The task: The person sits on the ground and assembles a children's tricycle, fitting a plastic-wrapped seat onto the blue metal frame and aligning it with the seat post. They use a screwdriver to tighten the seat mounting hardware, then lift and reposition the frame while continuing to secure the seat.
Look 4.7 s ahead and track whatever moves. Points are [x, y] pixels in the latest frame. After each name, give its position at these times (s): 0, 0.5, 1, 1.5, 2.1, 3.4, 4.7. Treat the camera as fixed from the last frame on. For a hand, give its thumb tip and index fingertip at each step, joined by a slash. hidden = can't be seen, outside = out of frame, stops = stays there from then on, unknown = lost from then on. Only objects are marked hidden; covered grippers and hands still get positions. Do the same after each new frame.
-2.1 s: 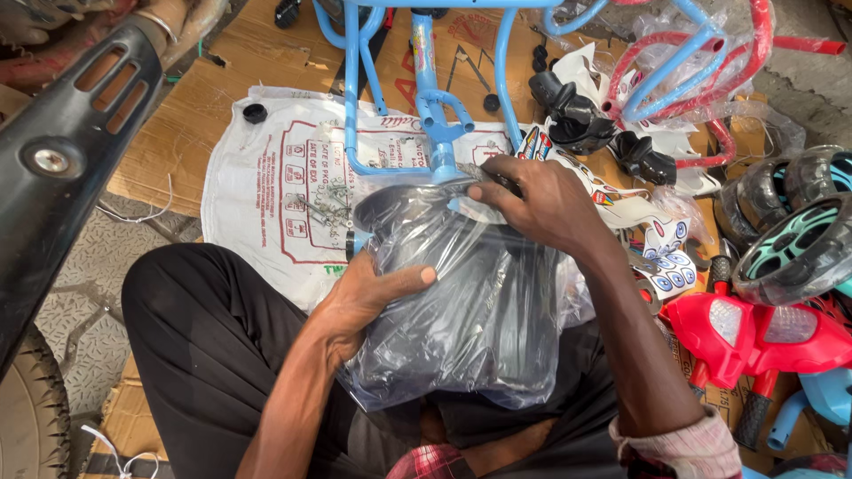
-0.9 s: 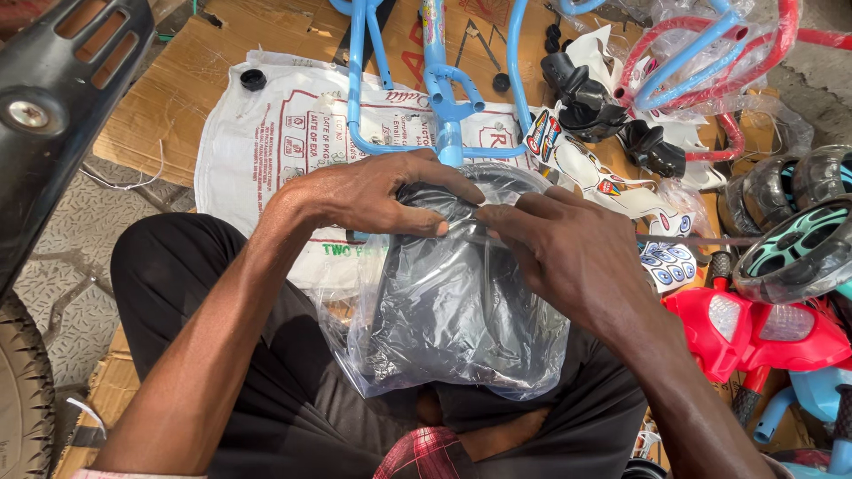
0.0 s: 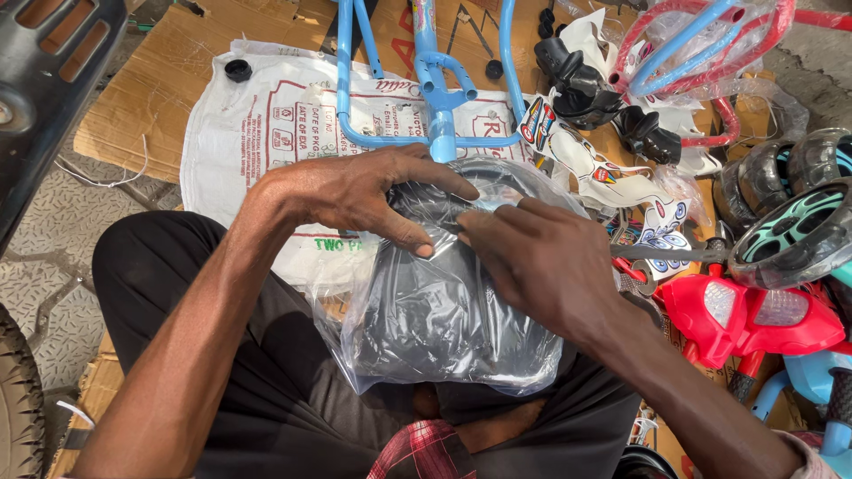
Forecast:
black seat wrapped in clear plastic: [455, 279] [458, 277] [460, 279] [464, 274] [461, 275] [464, 273] [480, 271]
long flat metal file: [615, 250] [618, 247] [652, 237] [768, 271] [655, 232] hidden hidden
left hand: [431, 264]/[471, 193] [440, 245]/[466, 184] [435, 257]/[466, 189] [425, 254]/[463, 188] [428, 256]/[466, 192] [401, 263]/[440, 192] [440, 152]/[425, 162]
right hand: [482, 252]/[466, 217] [473, 242]/[472, 212] [528, 265]/[482, 224] [646, 263]/[596, 224] [544, 258]/[494, 225] [654, 265]/[613, 241] [432, 238]/[451, 224]

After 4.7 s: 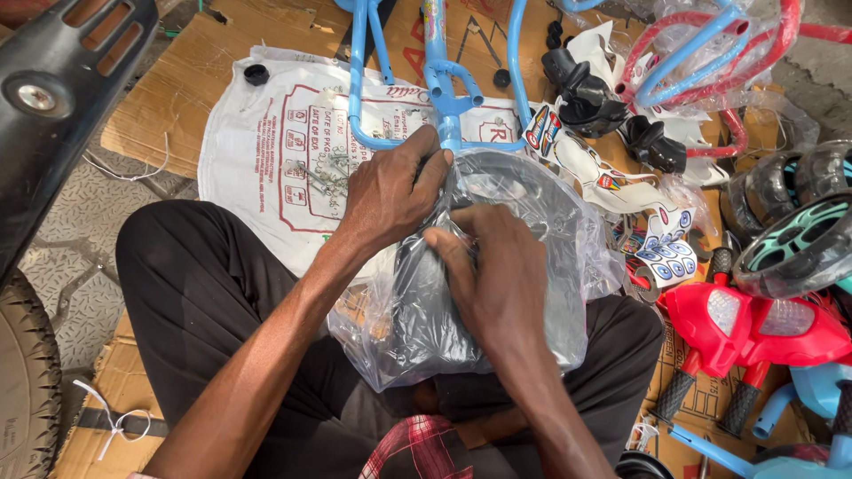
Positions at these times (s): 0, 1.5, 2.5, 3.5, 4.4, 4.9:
black seat wrapped in clear plastic: [482, 270] [473, 279] [466, 276] [468, 283] [476, 281] [457, 292]
left hand: [446, 154]/[432, 164] [468, 236]/[443, 171] [452, 201]/[442, 170] [499, 189]/[458, 190] [485, 189]/[454, 188] [489, 199]/[449, 195]
right hand: [435, 235]/[454, 223] [557, 244]/[571, 245] [445, 342]/[458, 273] [410, 307]/[446, 262] [365, 308]/[376, 288] [509, 264]/[539, 240]

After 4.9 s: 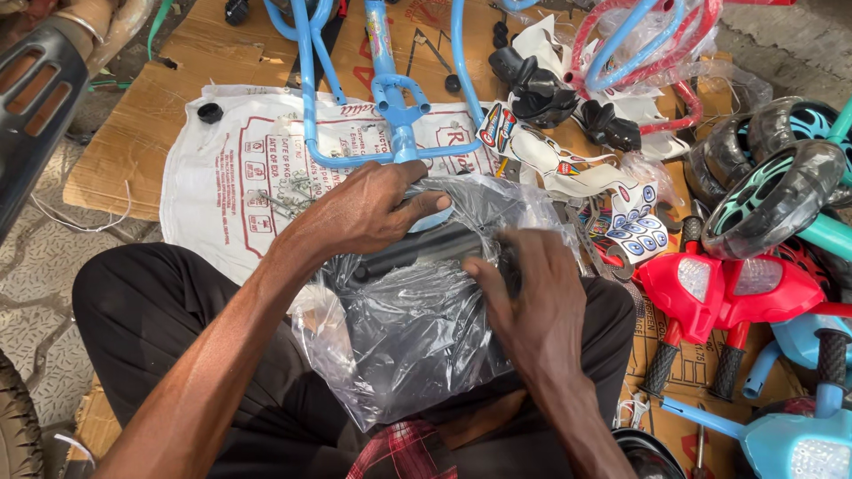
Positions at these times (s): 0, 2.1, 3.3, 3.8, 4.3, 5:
black seat wrapped in clear plastic: [429, 295] outside hidden hidden [413, 55] [400, 68]
blue metal tricycle frame: [390, 90] [390, 90] [394, 118] [395, 150] [392, 143] [392, 143]
left hand: [447, 201]/[412, 203] outside unknown
right hand: [473, 262]/[499, 234] [455, 308]/[465, 305] [396, 224]/[419, 214] [404, 241]/[424, 214] [300, 248]/[292, 236] [393, 194]/[393, 185]

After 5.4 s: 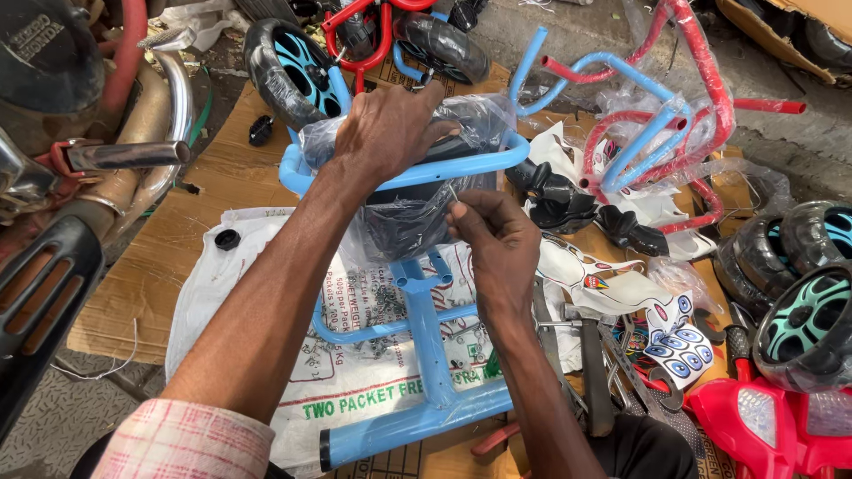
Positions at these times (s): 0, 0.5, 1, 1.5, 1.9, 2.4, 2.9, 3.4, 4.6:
left hand: [457, 133]/[429, 111] [457, 140]/[437, 113] [460, 142]/[439, 121] [461, 138]/[441, 117] [463, 142]/[442, 124] [462, 140]/[443, 123] [464, 143]/[444, 128] [465, 144]/[445, 126] [469, 140]/[446, 120]
right hand: [458, 205]/[458, 200] [452, 195]/[451, 190] [444, 188]/[441, 183] [444, 189]/[443, 186] [449, 190]/[448, 185] [449, 191]/[447, 186] [452, 192]/[450, 187] [453, 192]/[454, 187] [455, 191]/[457, 191]

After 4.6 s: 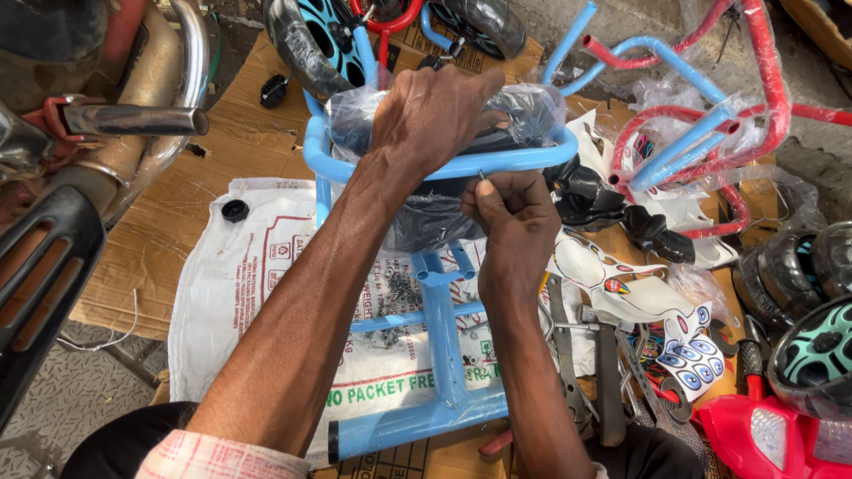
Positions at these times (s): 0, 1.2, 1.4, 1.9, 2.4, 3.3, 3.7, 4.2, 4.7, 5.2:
left hand: [503, 124]/[480, 99] [502, 123]/[479, 93] [502, 120]/[481, 91] [501, 117]/[478, 88] [500, 116]/[478, 88] [499, 117]/[480, 85] [501, 116]/[479, 87] [500, 118]/[480, 89] [499, 110]/[478, 83] [494, 109]/[474, 77]
right hand: [484, 180]/[487, 180] [483, 176]/[485, 177] [481, 169]/[484, 181] [476, 176]/[487, 181] [480, 163]/[469, 190] [480, 174]/[489, 183] [477, 172]/[487, 190] [477, 167]/[480, 190] [466, 171]/[498, 159] [460, 181]/[470, 155]

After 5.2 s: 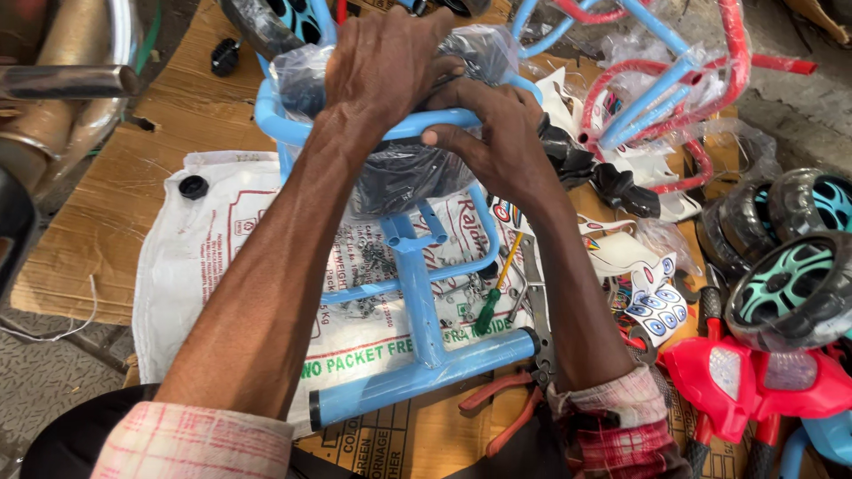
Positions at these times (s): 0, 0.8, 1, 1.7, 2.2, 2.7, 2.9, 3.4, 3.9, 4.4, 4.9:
black seat wrapped in clear plastic: [406, 130] [403, 128] [403, 125] [413, 134] [422, 146] [420, 148] [418, 148] [421, 152] [422, 152] [413, 141] [416, 140]
blue metal tricycle frame: [405, 232] [404, 232] [406, 230] [407, 234] [413, 245] [411, 247] stops
left hand: [460, 67]/[437, 33] [454, 70]/[434, 49] [451, 68]/[429, 45] [470, 82]/[451, 43] [475, 101]/[464, 44] [473, 102]/[460, 41] [471, 101]/[459, 46] [467, 101]/[455, 57] [473, 88]/[441, 24] [417, 188]/[425, 161] [415, 151]/[428, 106]
right hand: [427, 143]/[436, 116] [432, 146]/[452, 109] [430, 140]/[452, 101] [440, 144]/[538, 54] [468, 170]/[501, 24] [517, 153]/[518, 142] [521, 137]/[543, 121] [477, 119]/[467, 74] [470, 112]/[449, 82] [472, 100]/[457, 82] [467, 103]/[448, 77]

